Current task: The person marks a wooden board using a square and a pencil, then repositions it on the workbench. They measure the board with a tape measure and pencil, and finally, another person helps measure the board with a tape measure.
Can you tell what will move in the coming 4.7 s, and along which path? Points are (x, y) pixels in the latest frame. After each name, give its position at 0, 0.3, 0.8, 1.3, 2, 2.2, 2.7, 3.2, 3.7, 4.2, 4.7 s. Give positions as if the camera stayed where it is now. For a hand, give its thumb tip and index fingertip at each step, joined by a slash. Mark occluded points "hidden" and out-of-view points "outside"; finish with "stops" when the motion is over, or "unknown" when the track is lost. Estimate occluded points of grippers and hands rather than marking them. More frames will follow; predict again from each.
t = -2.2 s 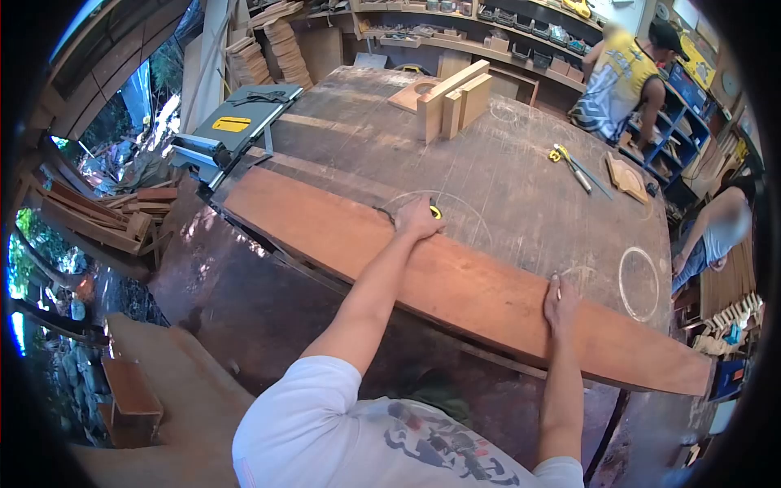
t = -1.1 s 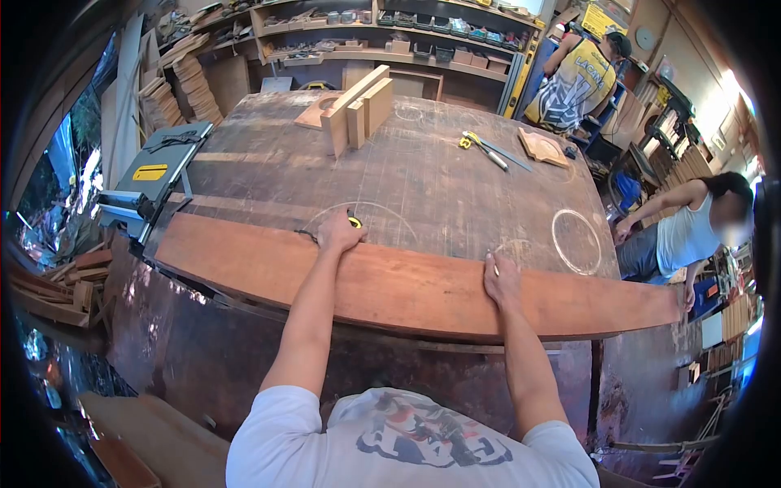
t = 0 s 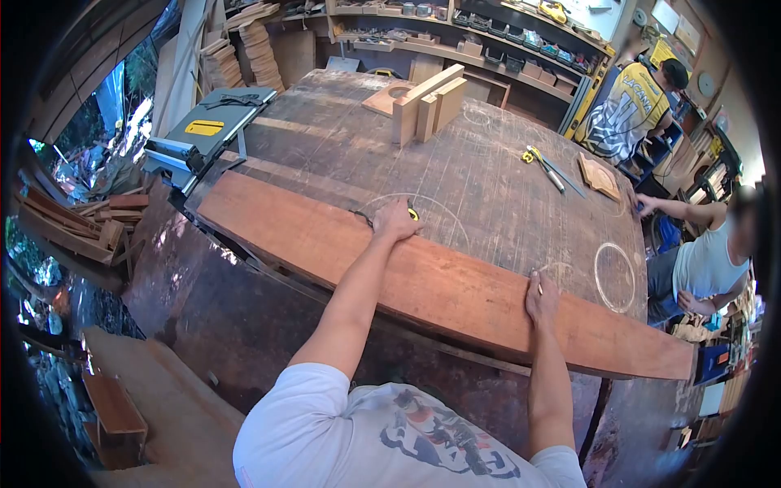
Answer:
white pencil: (539, 285) (539, 285) (540, 289) (535, 287) (539, 284) (539, 283) (537, 285) (553, 442) (555, 466) (555, 481) (537, 480)
left hand: (423, 225)/(404, 197) (424, 225)/(404, 197) (423, 221)/(408, 199) (342, 211)/(326, 201) (343, 210)/(327, 203) (343, 209)/(328, 204) (347, 208)/(329, 201) (377, 233)/(361, 215) (512, 320)/(505, 302) (507, 316)/(500, 301) (506, 316)/(498, 302)
right hand: (536, 274)/(536, 278) (535, 275)/(536, 277) (535, 278)/(535, 285) (531, 279)/(533, 283) (536, 275)/(537, 279) (535, 275)/(536, 280) (537, 280)/(541, 276) (555, 437)/(561, 432) outside (562, 480)/(550, 480) (543, 478)/(529, 481)

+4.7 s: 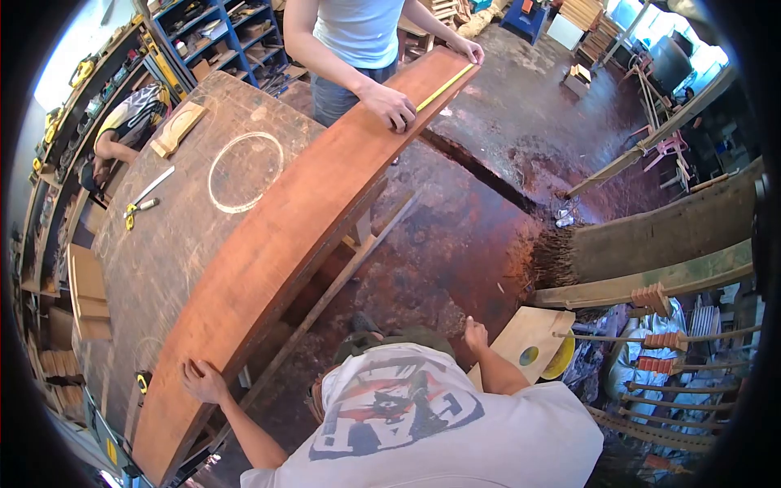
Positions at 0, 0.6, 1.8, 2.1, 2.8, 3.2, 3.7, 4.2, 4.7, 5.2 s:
white pencil: (470, 321) (448, 276) (497, 234) (491, 232) (490, 230) (489, 225) (484, 217) (480, 219) (475, 220) (444, 245)
left hand: (197, 363)/(186, 362) (195, 359)/(187, 361) (206, 316)/(198, 330) stops
right hand: (470, 316)/(467, 327) (443, 268)/(442, 282) (495, 228)/(492, 241) (490, 227)/(488, 239) (488, 226)/(488, 237) (482, 224)/(486, 233) (478, 222)/(483, 232) (474, 224)/(481, 233) (469, 228)/(476, 233) (446, 255)/(454, 251)

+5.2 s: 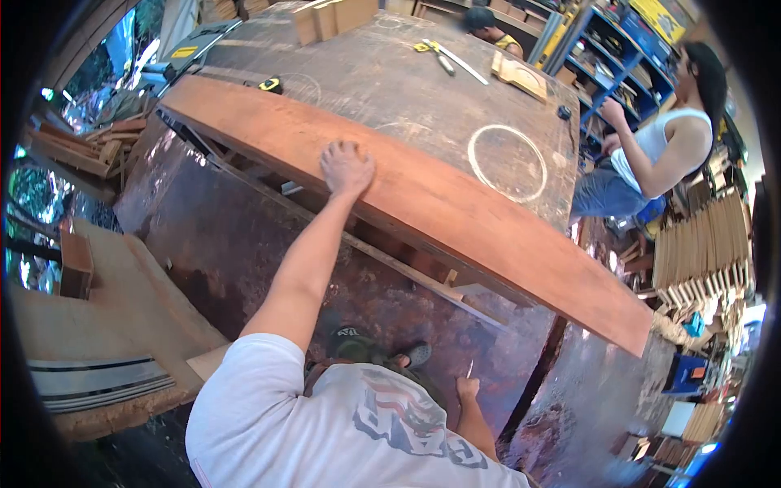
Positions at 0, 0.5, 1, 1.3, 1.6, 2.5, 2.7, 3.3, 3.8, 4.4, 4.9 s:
yellow and black tape measure: (271, 87) (271, 87) (271, 87) (271, 87) (274, 82) (166, 121) (162, 123) (165, 128) (154, 160) (144, 120) (159, 108)
white pencil: (470, 371) (420, 324) (285, 171) (283, 116) (288, 115) (202, 108) (195, 106) (183, 116) (161, 138) (161, 120) (161, 117)
left hand: (368, 155)/(353, 145) (295, 215)/(297, 203) (236, 194)/(235, 189) (219, 132)/(213, 119) (271, 85)/(263, 71) (158, 111)/(160, 98) (157, 117)/(158, 97) (155, 121)/(164, 103) (137, 155)/(161, 128) (144, 110)/(148, 112) (156, 100)/(159, 104)
right hand: (460, 375)/(465, 382) (409, 331)/(419, 337) (273, 174)/(274, 189) (270, 125)/(270, 132) (275, 123)/(276, 130) (196, 112)/(206, 109) (189, 110)/(200, 105) (176, 119)/(186, 116) (148, 146)/(155, 144) (163, 109)/(164, 113) (164, 106)/(171, 110)

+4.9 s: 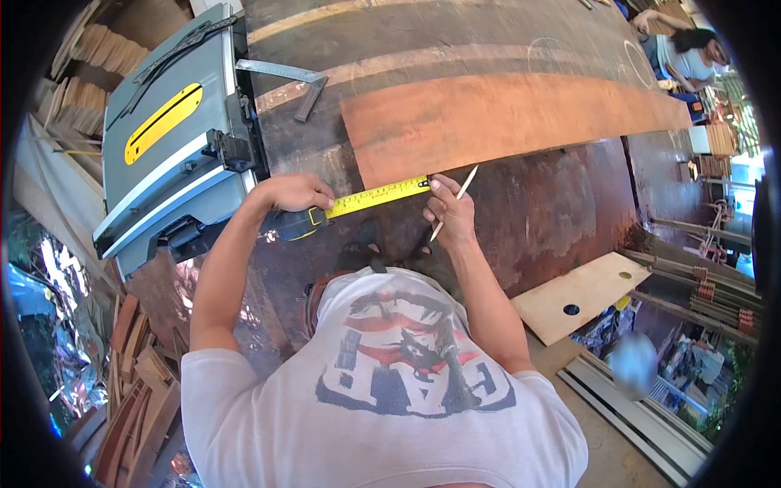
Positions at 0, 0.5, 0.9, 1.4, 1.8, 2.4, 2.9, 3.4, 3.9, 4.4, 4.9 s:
yellow and black tape measure: (299, 222) (299, 219) (295, 217) (294, 220) (325, 253) (312, 245) (322, 233) (332, 246) (399, 207) (470, 210) (585, 226)
white pencil: (454, 201) (454, 204) (455, 204) (456, 203) (473, 239) (481, 288) (479, 259) (486, 270) (513, 285) (555, 294) (566, 290)
left hand: (330, 207)/(330, 207) (328, 204)/(325, 209) (327, 207)/(325, 207) (332, 211)/(329, 210) (351, 229)/(362, 232) (294, 222)/(328, 197) (307, 209)/(328, 189) (326, 223)/(339, 189) (416, 181)/(431, 168) (500, 190)/(507, 187) (608, 211)/(610, 217)
right hand: (434, 182)/(432, 177) (431, 182)/(429, 177) (435, 184)/(431, 179) (436, 185)/(431, 180) (466, 215)/(456, 216) (470, 291)/(472, 293) (465, 264)/(469, 264) (473, 276)/(475, 277) (504, 288)/(503, 290) (548, 296)/(543, 298) (561, 288)/(556, 289)

